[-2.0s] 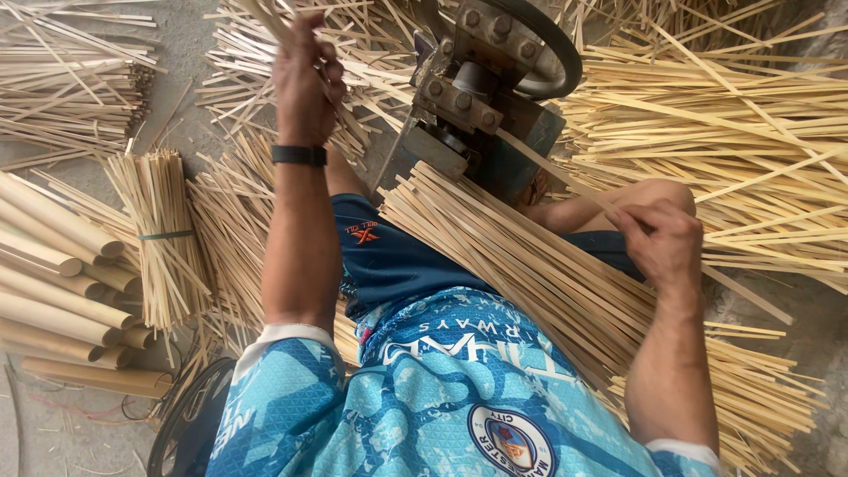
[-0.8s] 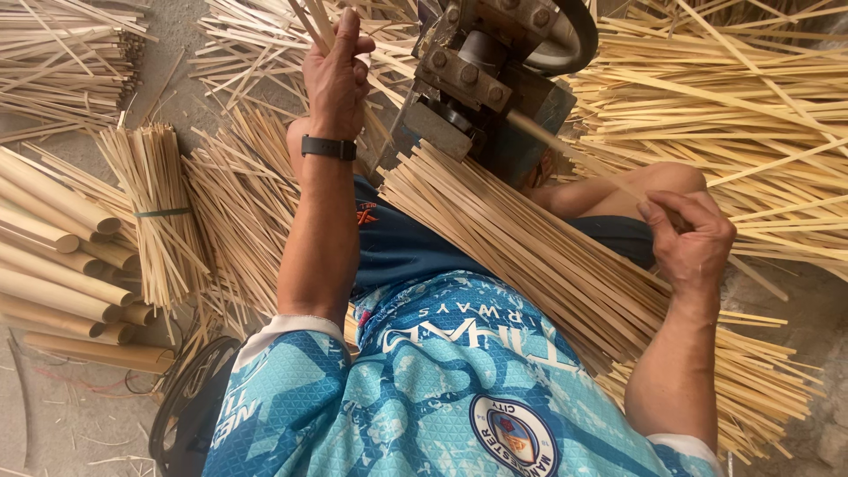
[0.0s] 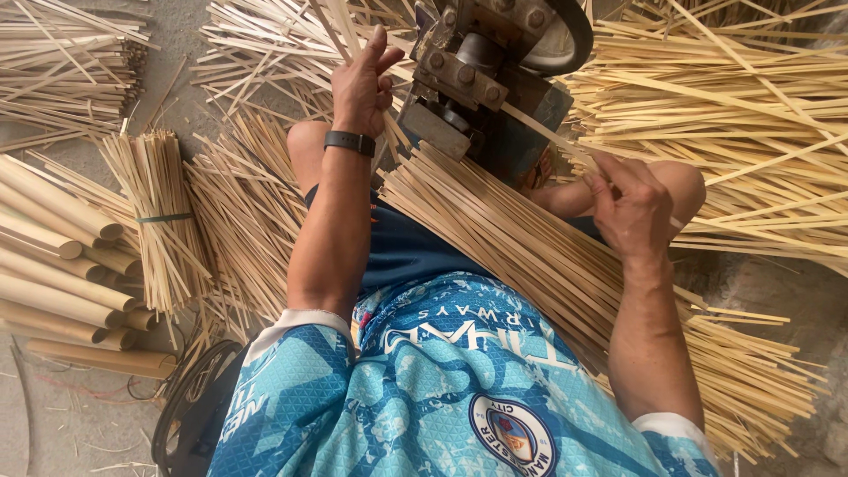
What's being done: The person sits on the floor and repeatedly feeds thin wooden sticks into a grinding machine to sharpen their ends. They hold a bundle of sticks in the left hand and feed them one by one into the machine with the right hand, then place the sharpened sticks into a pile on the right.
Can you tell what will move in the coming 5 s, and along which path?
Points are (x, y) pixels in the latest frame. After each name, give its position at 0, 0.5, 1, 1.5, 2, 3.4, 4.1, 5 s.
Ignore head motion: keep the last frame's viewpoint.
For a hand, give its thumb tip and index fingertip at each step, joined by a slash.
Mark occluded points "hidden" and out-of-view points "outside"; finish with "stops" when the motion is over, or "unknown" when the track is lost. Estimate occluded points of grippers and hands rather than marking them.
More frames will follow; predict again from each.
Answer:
handful of thin bamboo strips: (350, 42) (347, 36) (309, 41) (319, 30) (341, 20) (345, 22) (292, 24) (343, 16)
thin bamboo strip: (563, 143) (398, 46) hidden hidden hidden hidden hidden hidden
thin bamboo strip: hidden hidden (561, 229) (610, 182) (401, 39) hidden hidden hidden
thin bamboo strip: hidden hidden hidden hidden hidden hidden (627, 200) (400, 33)
left hand: (377, 32)/(385, 44) (365, 25)/(373, 28) (306, 13)/(321, 24) (345, 19)/(363, 29) (369, 6)/(385, 10) (374, 11)/(387, 22) outside (368, 5)/(391, 22)
right hand: (588, 172)/(598, 154) (546, 216)/(549, 204) (559, 227)/(563, 219) (589, 162)/(593, 160) (548, 219)/(551, 207) (571, 192)/(584, 169) (633, 205)/(637, 202) (587, 216)/(587, 208)

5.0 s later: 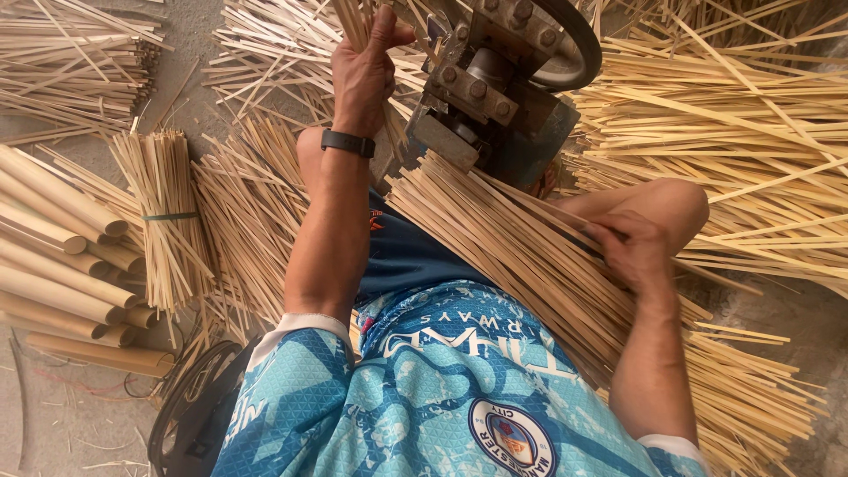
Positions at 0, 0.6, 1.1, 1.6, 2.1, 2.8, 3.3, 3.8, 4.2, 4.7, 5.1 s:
handful of thin bamboo strips: (356, 29) (346, 37) (348, 27) (345, 13) (472, 32) (285, 34) (256, 15) outside outside outside (371, 44)
thin bamboo strip: (596, 228) (636, 194) (553, 141) (382, 105) outside (566, 152) hidden hidden hidden hidden hidden
left hand: (381, 19)/(402, 36) (391, 34)/(390, 34) (381, 22)/(394, 28) outside (504, 70)/(514, 80) (303, 26)/(336, 39) (269, 1)/(292, 8) outside (351, 8)/(353, 11) outside/(289, 11) (374, 117)/(394, 126)
right hand: (589, 229)/(589, 221) (628, 197)/(635, 192) (586, 187)/(601, 170) (577, 166)/(591, 137) (719, 157)/(703, 170) (591, 170)/(597, 168) (558, 233)/(567, 222) (567, 241)/(573, 236) (587, 266)/(599, 262) (594, 217)/(607, 204) (609, 110)/(652, 31)

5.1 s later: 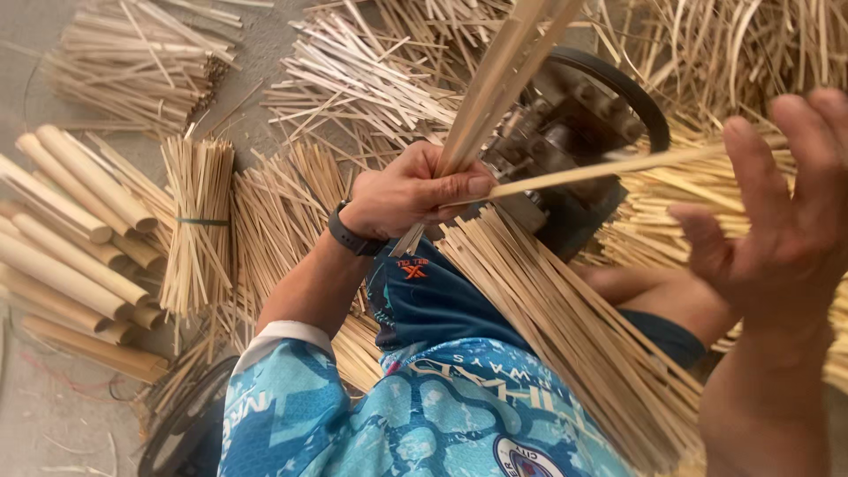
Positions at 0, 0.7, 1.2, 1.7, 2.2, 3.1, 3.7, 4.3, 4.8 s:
handful of thin bamboo strips: (474, 119) (538, 163) (411, 101) (414, 90) (549, 141) (404, 104) (421, 82) (364, 86) (434, 90)
thin bamboo strip: (623, 166) (613, 260) (625, 253) (467, 133) (639, 139) (632, 239) (476, 109) hidden hidden
thin bamboo strip: hidden hidden hidden hidden hidden hidden hidden (703, 309) (600, 218)
left hand: (465, 181)/(478, 191) (520, 216)/(521, 231) (447, 119)/(449, 129) (461, 101)/(444, 101) (567, 197)/(574, 198) (435, 116)/(440, 122) (460, 86)/(450, 86) (392, 79)/(397, 87) (474, 95)/(473, 96)
right hand: (688, 210)/(733, 150) (687, 287)/(693, 266) (623, 256)/(628, 248) (593, 292)/(598, 281) (676, 259)/(688, 206) (636, 239)/(633, 248) (599, 305)/(602, 297) (700, 304)/(700, 309) (637, 247)/(638, 253)

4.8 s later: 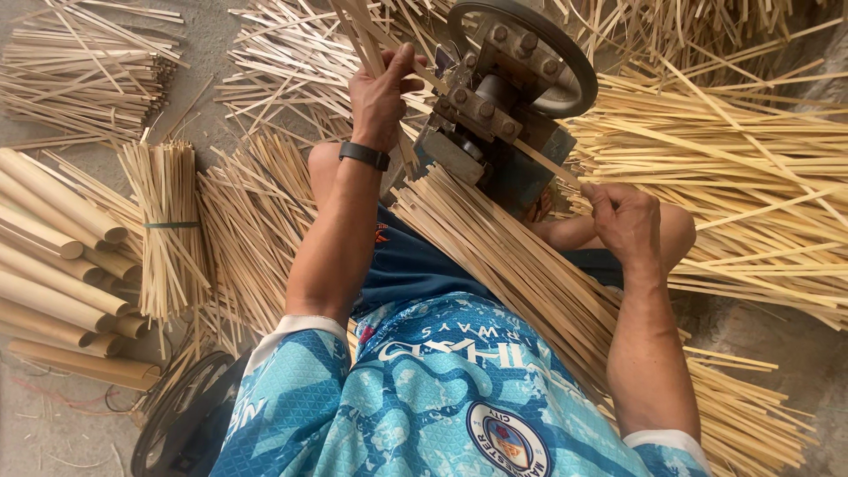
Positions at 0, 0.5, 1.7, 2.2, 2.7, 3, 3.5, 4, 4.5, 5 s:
handful of thin bamboo strips: (368, 50) (301, 29) (331, 62) (337, 72) (356, 75) (352, 85) (356, 90) (346, 84) (369, 61) (344, 55)
thin bamboo strip: (546, 162) (322, 93) (552, 162) hidden hidden hidden hidden hidden hidden hidden
thin bamboo strip: hidden hidden hidden (625, 264) (563, 184) (518, 155) hidden hidden hidden hidden
thin bamboo strip: hidden hidden hidden hidden hidden hidden hidden (625, 234) (570, 185) (402, 77)
left hand: (407, 50)/(410, 54) outside/(324, 15) (365, 56)/(378, 64) (371, 70)/(383, 75) (391, 72)/(395, 77) (385, 83)/(390, 83) (387, 85)/(392, 85) (378, 83)/(384, 84) (408, 63)/(408, 64) (378, 55)/(381, 58)
right hand: (585, 186)/(589, 193) (553, 214)/(561, 201) (575, 192)/(575, 185) (608, 256)/(608, 252) (568, 188)/(572, 189) (541, 240)/(543, 232) (530, 257)/(532, 246) (615, 234)/(623, 228) (567, 192)/(575, 177) (577, 254)/(577, 245)

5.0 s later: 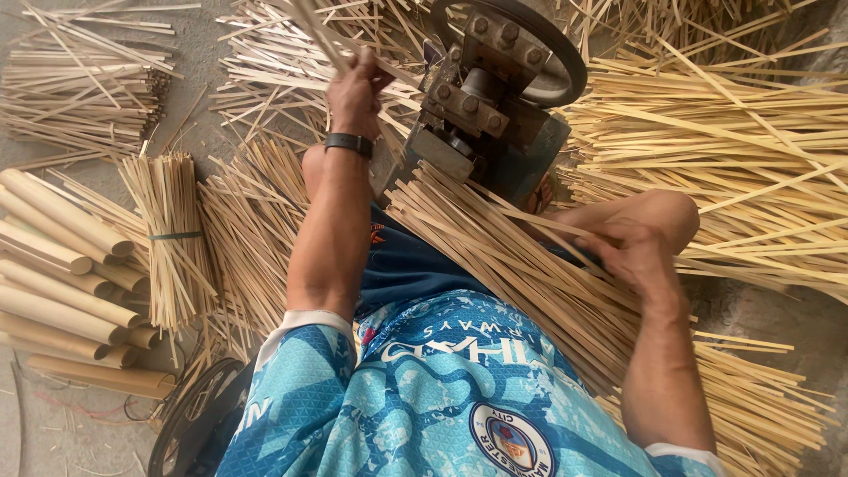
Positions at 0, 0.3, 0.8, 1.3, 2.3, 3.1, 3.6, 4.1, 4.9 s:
handful of thin bamboo strips: (334, 53) (296, 45) (300, 50) (342, 41) (324, 73) (361, 54) (302, 39) (288, 57) (344, 29)
thin bamboo strip: (395, 72) (338, 65) (337, 74) (403, 20) (641, 205) (549, 34) hidden hidden hidden
dark bamboo strip: hidden hidden hidden hidden hidden hidden (636, 219) (638, 199) (405, 52)
left hand: (368, 50)/(371, 54) (308, 30)/(332, 25) (308, 29)/(331, 25) (385, 46)/(397, 57) (365, 79)/(383, 86) (398, 47)/(397, 58) (339, 29)/(316, 15) (332, 48)/(310, 40) (360, 11)/(378, 21)
right hand: (581, 241)/(581, 232) (607, 242)/(616, 236) (591, 236)/(595, 220) (566, 206)/(593, 173) (645, 213)/(657, 212) (571, 225)/(577, 211) (631, 217)/(637, 211) (621, 189)/(627, 186) (581, 228)/(580, 219)

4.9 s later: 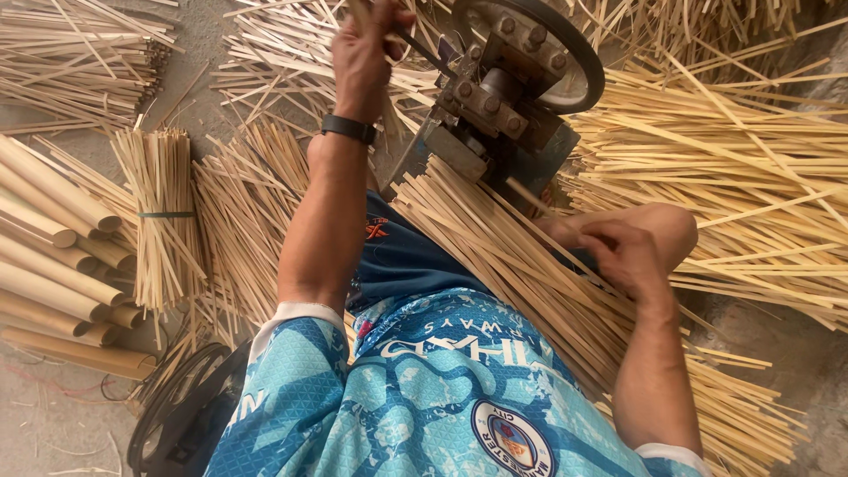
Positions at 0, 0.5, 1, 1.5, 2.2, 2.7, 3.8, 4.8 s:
handful of thin bamboo strips: (363, 21) (345, 61) (374, 71) (389, 65) (344, 127) (318, 119) (323, 32) (353, 70)
thin bamboo strip: hidden (610, 198) (617, 221) (614, 223) (624, 198) (638, 213) hidden hidden
thin bamboo strip: hidden hidden hidden hidden hidden hidden (646, 220) (406, 84)
left hand: (381, 6)/(396, 16) (381, 58)/(382, 68) (410, 61)/(409, 73) (422, 45)/(421, 52) (366, 128)/(378, 118) (346, 120)/(362, 125) (338, 12)/(354, 29) (360, 44)/(370, 47)
right hand: (579, 237)/(579, 228) (604, 195)/(612, 185) (598, 218)/(602, 206) (607, 222)/(612, 210) (609, 197)/(617, 185) (594, 192)/(603, 178) (618, 210)/(623, 202) (565, 241)/(565, 234)

